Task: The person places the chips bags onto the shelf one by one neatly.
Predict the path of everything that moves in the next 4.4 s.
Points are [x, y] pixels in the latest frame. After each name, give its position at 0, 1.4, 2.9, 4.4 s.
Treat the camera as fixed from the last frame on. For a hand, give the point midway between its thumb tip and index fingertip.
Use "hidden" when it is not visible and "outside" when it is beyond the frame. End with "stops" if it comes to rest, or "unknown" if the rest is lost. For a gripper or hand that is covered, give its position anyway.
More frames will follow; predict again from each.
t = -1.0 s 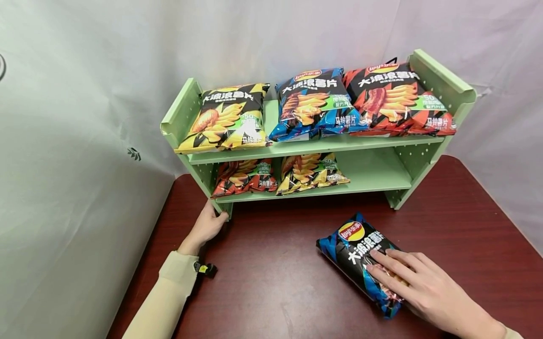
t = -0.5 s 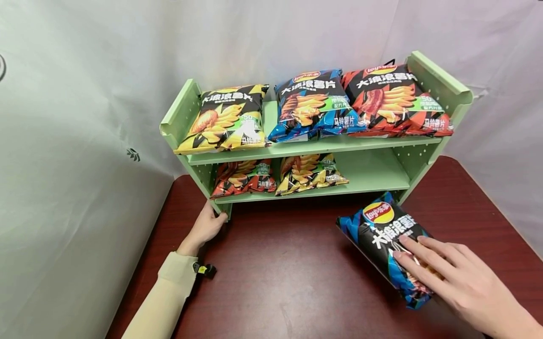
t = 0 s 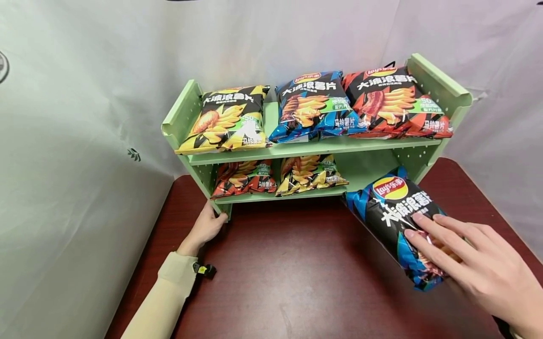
blue chips bag: [406, 224] [387, 171] [363, 169] [371, 169]
right hand: [422, 251] [385, 176] [369, 167] [385, 179]

